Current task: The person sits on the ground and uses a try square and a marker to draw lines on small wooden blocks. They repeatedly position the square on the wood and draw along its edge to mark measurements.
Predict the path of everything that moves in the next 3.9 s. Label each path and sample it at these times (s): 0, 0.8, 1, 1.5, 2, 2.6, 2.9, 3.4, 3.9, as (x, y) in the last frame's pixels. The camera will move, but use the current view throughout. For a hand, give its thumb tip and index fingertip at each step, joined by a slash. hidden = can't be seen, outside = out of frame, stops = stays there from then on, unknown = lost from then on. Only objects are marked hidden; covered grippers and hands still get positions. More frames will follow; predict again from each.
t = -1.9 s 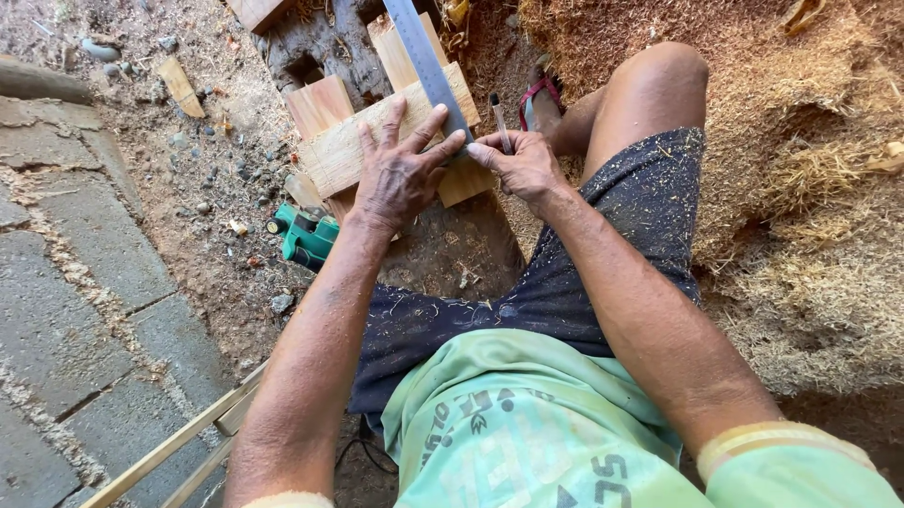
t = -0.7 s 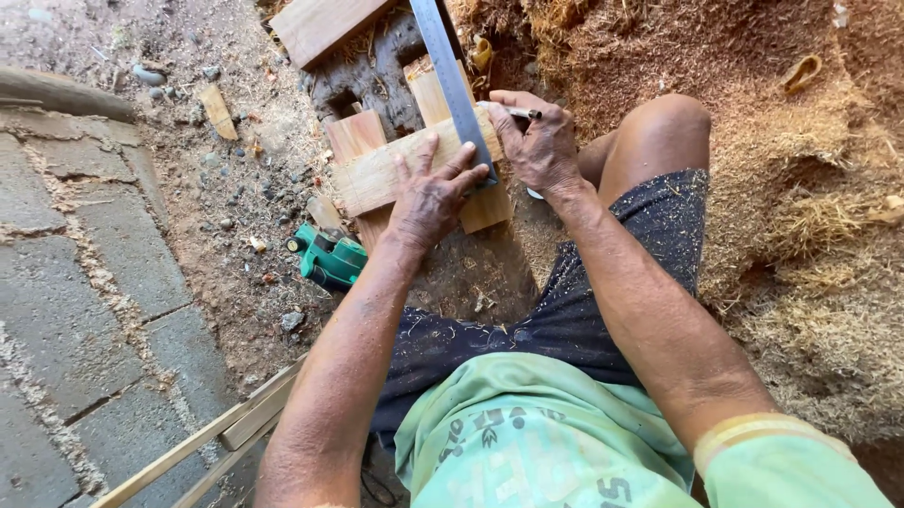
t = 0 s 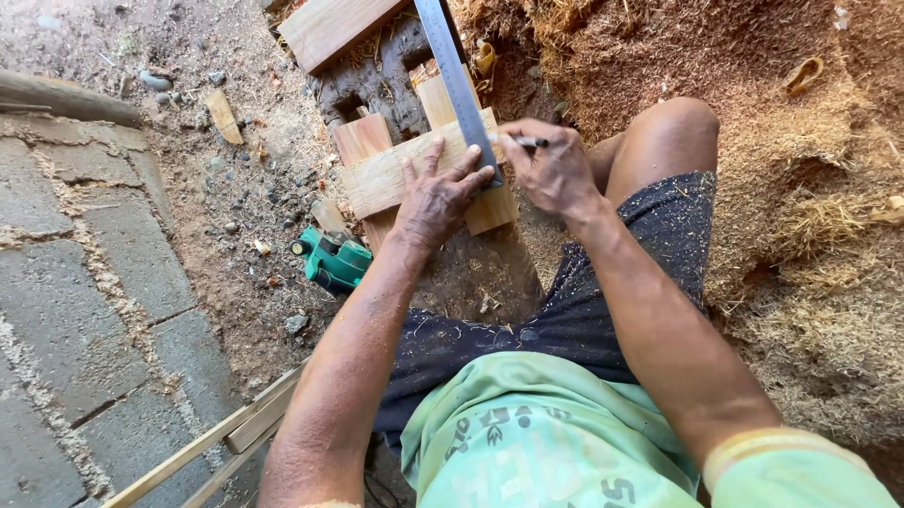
metal try square: (459, 90) (267, 212) (319, 184) (322, 186) (306, 308) (319, 372) (320, 393) (376, 248) (397, 244)
marker pen: (520, 140) (548, 100) (517, 118) (529, 120) (484, 209) (415, 341) (391, 361) (416, 334) (436, 312)
pale wooden block: (420, 162) (425, 166) (424, 168) (432, 176) (442, 190) (442, 190) (442, 190) (442, 190) (415, 207)
left hand: (469, 198)/(492, 170) (336, 216)/(331, 229) (356, 207)/(350, 206) (368, 208)/(353, 204) (322, 308)/(341, 296) (413, 371)/(384, 360) (405, 371)/(390, 363) (416, 336)/(366, 312) (439, 310)/(395, 288)
right hand: (507, 135)/(501, 135) (529, 115)/(524, 110) (504, 142)/(500, 120) (522, 162)/(504, 137) (462, 231)/(464, 215) (397, 366)/(386, 344) (394, 373)/(388, 360) (406, 178)/(407, 179) (409, 213)/(386, 183)

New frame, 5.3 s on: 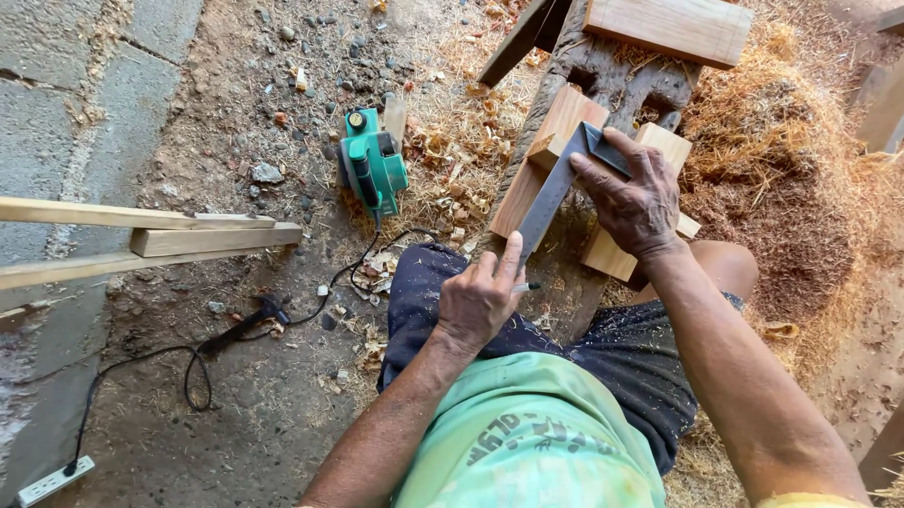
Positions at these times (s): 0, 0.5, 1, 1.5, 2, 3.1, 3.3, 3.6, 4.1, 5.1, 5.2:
metal try square: (545, 206) (546, 204) (547, 205) (546, 204) (545, 205) (538, 225) (539, 226) (538, 224) (539, 224) (696, 238) (669, 235)
marker pen: (523, 288) (522, 287) (526, 290) (527, 290) (526, 289) (533, 146) (546, 151) (534, 147) (505, 162) (667, 278) (731, 295)
pale wooden block: (607, 186) (607, 185) (609, 186) (610, 187) (611, 188) (612, 188) (613, 188) (613, 188) (615, 188) (633, 192) (633, 192)
left hand: (520, 272)/(515, 232) (522, 272)/(515, 231) (523, 274)/(515, 233) (523, 272)/(515, 233) (521, 272)/(515, 233) (558, 137)/(555, 130) (569, 144)/(568, 134) (560, 139)/(558, 132) (530, 159)/(528, 155) (662, 281)/(660, 242) (648, 272)/(646, 236)
right hand: (581, 183)/(573, 160) (582, 182)/(572, 161) (580, 183)/(571, 161) (582, 182)/(572, 161) (581, 183)/(572, 161) (585, 186)/(576, 160) (586, 186)/(577, 159) (586, 185)/(576, 159) (587, 184)/(577, 159) (691, 286)/(689, 274) (766, 298)/(759, 287)

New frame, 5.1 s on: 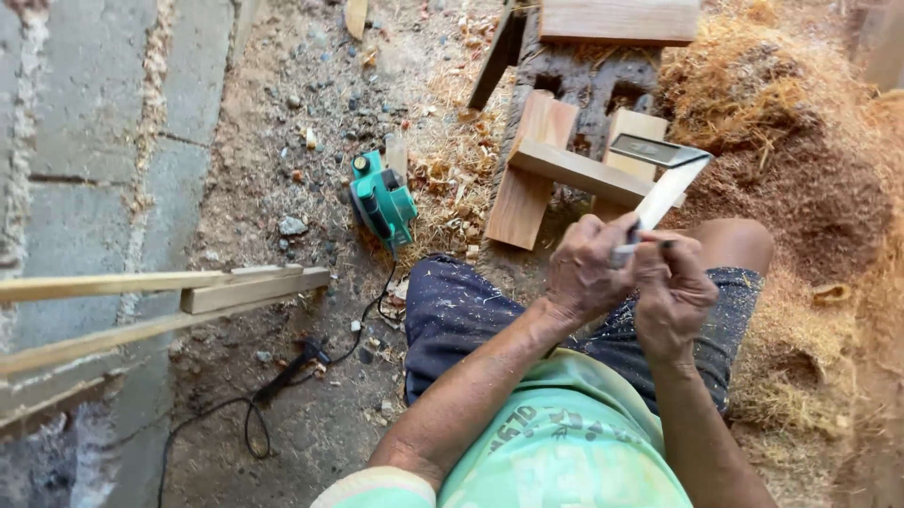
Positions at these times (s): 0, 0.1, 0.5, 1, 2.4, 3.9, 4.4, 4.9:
metal try square: (657, 202) (635, 205) (622, 204) (600, 224) (596, 232) stops
marker pen: (638, 247) (701, 250) hidden hidden (638, 204) (635, 209) (633, 210) (707, 200)
pale wooden block: (593, 175) (593, 175) (593, 175) (557, 156) (568, 153) (572, 154) (571, 155) (565, 152)
left hand: (639, 250)/(627, 213) (624, 245)/(614, 211) (620, 247)/(612, 202) (504, 139)/(517, 124) (571, 152)/(619, 152) (565, 158)/(628, 153) (575, 155)/(623, 156) (583, 157)/(622, 155)
right hand: (659, 250)/(656, 238) (736, 245)/(728, 236) (617, 210)/(609, 206) (609, 200)/(598, 197) (614, 204)/(608, 181) (615, 204)/(609, 181) (614, 206)/(606, 183) (732, 189)/(705, 169)

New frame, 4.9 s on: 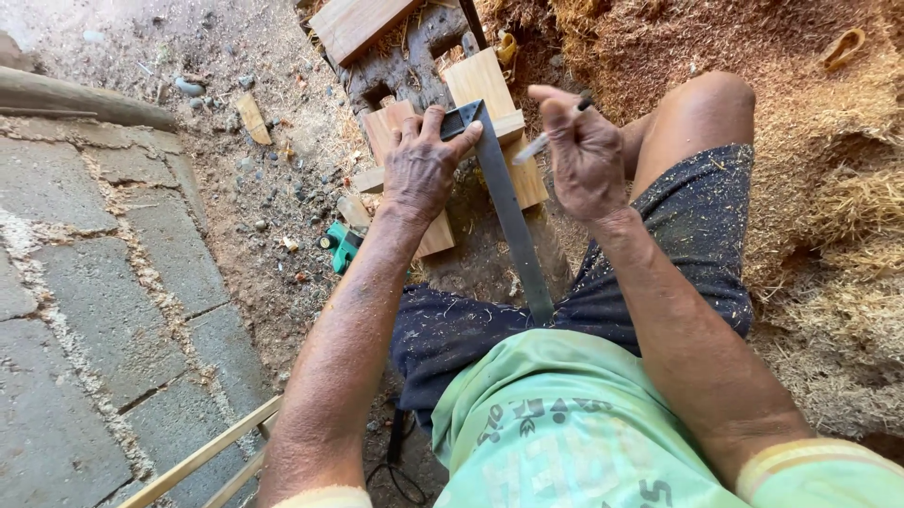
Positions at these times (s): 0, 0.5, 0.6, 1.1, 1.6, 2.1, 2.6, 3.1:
metal try square: (506, 206) (507, 204) (506, 205) (506, 204) (504, 206) (552, 184) (566, 185) (539, 186)
marker pen: (551, 131) (528, 147) (538, 162) (550, 183) hidden hidden hidden hidden
pale wooden block: (441, 152) (440, 150) (439, 152) (442, 152) (446, 153) (466, 150) (445, 161) (434, 167)
left hand: (448, 152)/(479, 127) (449, 151)/(481, 127) (449, 149)/(481, 128) (447, 156)/(482, 128) (444, 151)/(480, 126) (441, 164)/(422, 111) (420, 184)/(405, 153) (406, 187)/(404, 166)
right hand: (556, 111)/(536, 100) (521, 144)/(516, 125) (533, 161)/(526, 148) (537, 173)/(536, 194) (506, 185)/(497, 197) (552, 174)/(542, 185) (565, 172)/(561, 182) (536, 184)/(562, 175)

